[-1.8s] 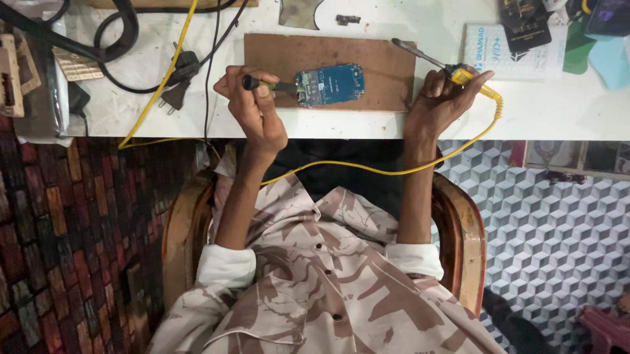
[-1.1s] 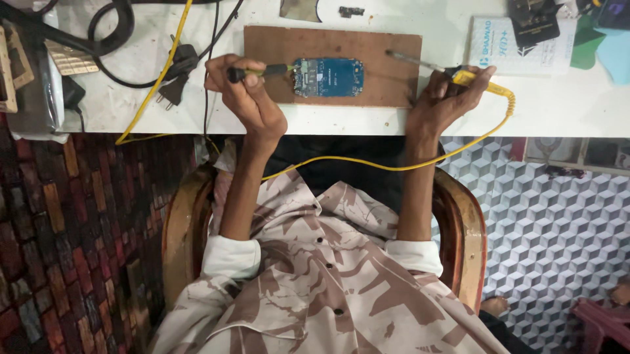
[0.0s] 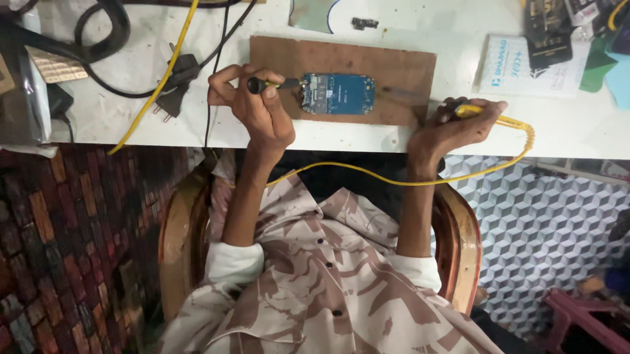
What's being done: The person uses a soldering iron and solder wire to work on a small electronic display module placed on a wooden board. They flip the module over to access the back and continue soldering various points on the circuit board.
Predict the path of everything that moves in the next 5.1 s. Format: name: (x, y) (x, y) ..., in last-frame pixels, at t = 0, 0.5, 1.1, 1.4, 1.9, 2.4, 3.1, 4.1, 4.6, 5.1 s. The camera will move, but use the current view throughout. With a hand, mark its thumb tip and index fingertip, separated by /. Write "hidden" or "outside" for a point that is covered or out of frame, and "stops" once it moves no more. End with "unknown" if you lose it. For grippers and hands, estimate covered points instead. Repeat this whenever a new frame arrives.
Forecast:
yellow soldering iron: (459, 109) (458, 106) (456, 107) (456, 109) (462, 141) (430, 160) (417, 164) (461, 98) (462, 96) (457, 105)
black and yellow screwdriver: (272, 86) (275, 91) (270, 86) (270, 86) (269, 84) (268, 83) (270, 89) (300, 99) (311, 118) (312, 121)
left hand: (271, 85)/(278, 81) (273, 88)/(279, 81) (267, 86)/(278, 79) (269, 86)/(276, 79) (266, 83)/(273, 78) (263, 83)/(269, 76) (277, 83)/(277, 84) (306, 78)/(299, 77) (319, 116)/(320, 115) (318, 118)/(320, 119)
right hand: (507, 108)/(476, 107) (507, 103)/(475, 105) (505, 105)/(473, 105) (502, 108)/(473, 108) (500, 155)/(473, 141) (456, 166)/(435, 165) (437, 167)/(423, 170) (515, 108)/(473, 103) (515, 109)/(468, 106) (514, 114)/(469, 106)

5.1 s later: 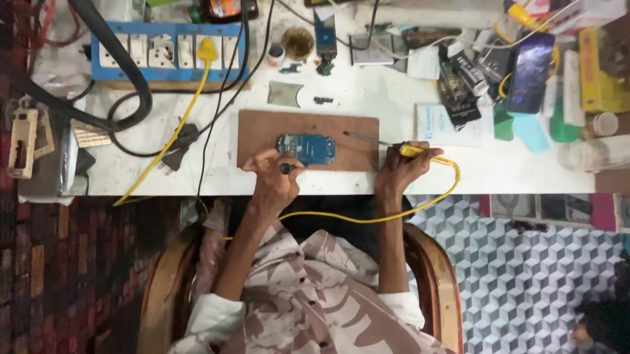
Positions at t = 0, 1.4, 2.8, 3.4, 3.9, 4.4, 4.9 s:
black and yellow screwdriver: (291, 167) (257, 132) (258, 138) (257, 137) stops
left hand: (296, 165)/(298, 165) (257, 133)/(264, 125) (263, 135)/(266, 136) (261, 135)/(265, 136) stops
right hand: (445, 152)/(413, 150) (443, 156)/(410, 152) (442, 137)/(419, 143) (441, 138)/(420, 142) (440, 137)/(418, 143) (439, 138)/(418, 145) (433, 136)/(413, 144)

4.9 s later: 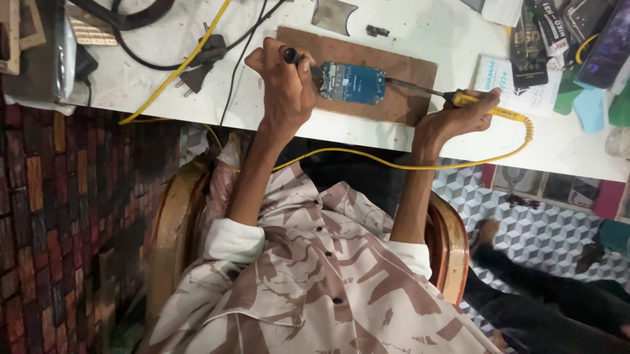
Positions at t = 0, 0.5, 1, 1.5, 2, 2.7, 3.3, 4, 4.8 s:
yellow soldering iron: (457, 99) (463, 96) (468, 94) (462, 95) (459, 101) (446, 103) (447, 91) (480, 1) outside
black and yellow screwdriver: (300, 60) (303, 67) (302, 67) (305, 72) (307, 70) (309, 68) (311, 69) (317, 83) (314, 90)
left hand: (310, 60)/(310, 58) (309, 62)/(309, 65) (308, 66)/(308, 68) (311, 71)/(309, 71) (314, 68)/(313, 67) (317, 68)/(317, 66) (320, 67)/(319, 65) (325, 77)/(325, 74) (318, 84)/(320, 81)
right hand: (499, 94)/(470, 101) (516, 89)/(470, 96) (515, 86)/(468, 93) (498, 93)/(463, 100) (501, 102)/(466, 101) (469, 89)/(447, 99) (462, 82)/(453, 89) (480, 2)/outside outside

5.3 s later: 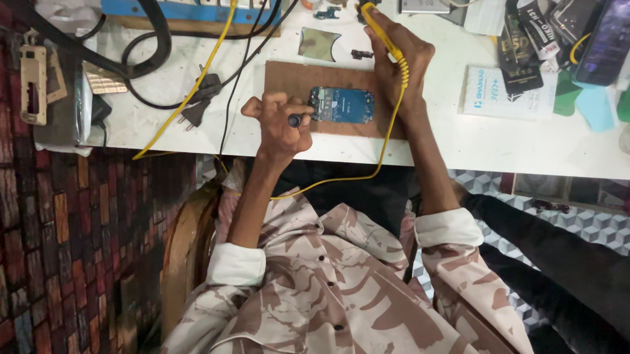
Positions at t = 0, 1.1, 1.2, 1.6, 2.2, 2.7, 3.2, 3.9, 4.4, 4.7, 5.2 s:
blue circuit board: (342, 105) (342, 105) (351, 103) (359, 102) (331, 84) (355, 97) (354, 99) (346, 100) (352, 109) (347, 126) (356, 107)
yellow soldering iron: (374, 22) (402, 33) (422, 41) (475, 122) (474, 143) (476, 153) (473, 161) (467, 156) (485, 150) (455, 136) (449, 127)
black and yellow screwdriver: (300, 118) (306, 119) (305, 121) (361, 126) (296, 108) (341, 138) (335, 80) (334, 121) (322, 102) (310, 112) (312, 102)
left hand: (308, 111)/(308, 110) (310, 114)/(310, 112) (313, 120)/(312, 114) (369, 132)/(369, 123) (300, 114)/(295, 108) (341, 134)/(343, 131) (345, 83)/(343, 79) (338, 124)/(332, 113) (324, 104)/(330, 101) (321, 111)/(323, 107) (315, 105)/(315, 105)
right hand: (368, 33)/(373, 13) (394, 39)/(403, 20) (424, 56)/(434, 38) (490, 143)/(481, 127) (498, 162)/(479, 147) (498, 174)/(480, 161) (500, 181)/(475, 168) (495, 177)/(470, 164) (507, 163)/(489, 147) (491, 129)/(471, 130) (488, 128)/(469, 128)

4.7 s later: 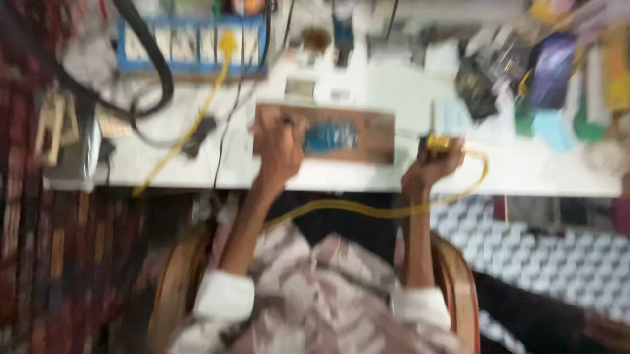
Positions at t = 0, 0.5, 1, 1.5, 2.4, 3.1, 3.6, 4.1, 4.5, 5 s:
blue circuit board: (329, 137) (336, 119) (332, 109) (332, 109) (332, 109) (337, 106) (333, 113) (335, 113) (324, 117) (322, 119)
yellow soldering iron: (433, 144) (428, 136) (436, 130) (435, 112) (427, 97) (432, 96) (434, 97) (430, 94) (415, 87) (407, 91)
black and yellow screwdriver: (291, 124) (292, 115) (290, 99) (286, 105) (280, 104) (285, 99) (284, 105) (285, 104) (281, 101) (266, 108)
left hand: (301, 123)/(304, 119) (295, 117)/(296, 117) (296, 99)/(296, 98) (292, 107)/(294, 111) (282, 102)/(289, 103) (285, 105)/(287, 107) (285, 100)/(290, 105) (288, 102)/(290, 104) (287, 101)/(288, 103) (270, 106)/(272, 102)
right hand: (466, 135)/(448, 137) (464, 135)/(447, 136) (469, 134)/(448, 136) (469, 113)/(452, 113) (462, 87)/(447, 95) (462, 91)/(446, 98) (468, 88)/(452, 91) (466, 80)/(450, 90) (449, 63)/(438, 85) (435, 62)/(424, 84)

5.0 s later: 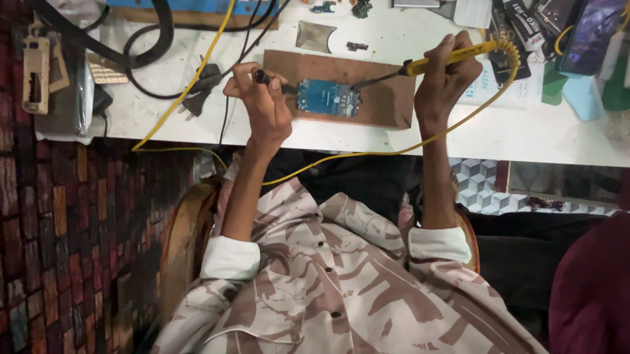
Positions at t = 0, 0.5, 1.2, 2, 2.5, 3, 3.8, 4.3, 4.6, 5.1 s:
yellow soldering iron: (418, 67) (415, 68) (421, 69) (418, 77) (420, 71) (424, 85) (434, 91) (449, 43) outside (375, 6)
right hand: (450, 35)/(437, 59) (438, 38)/(430, 65) (431, 59)/(429, 68) (427, 77)/(425, 75) (431, 68)/(431, 65) (444, 83)/(433, 81) (468, 95)/(442, 91) (469, 50)/(458, 42) (413, 7)/outside (375, 13)/outside

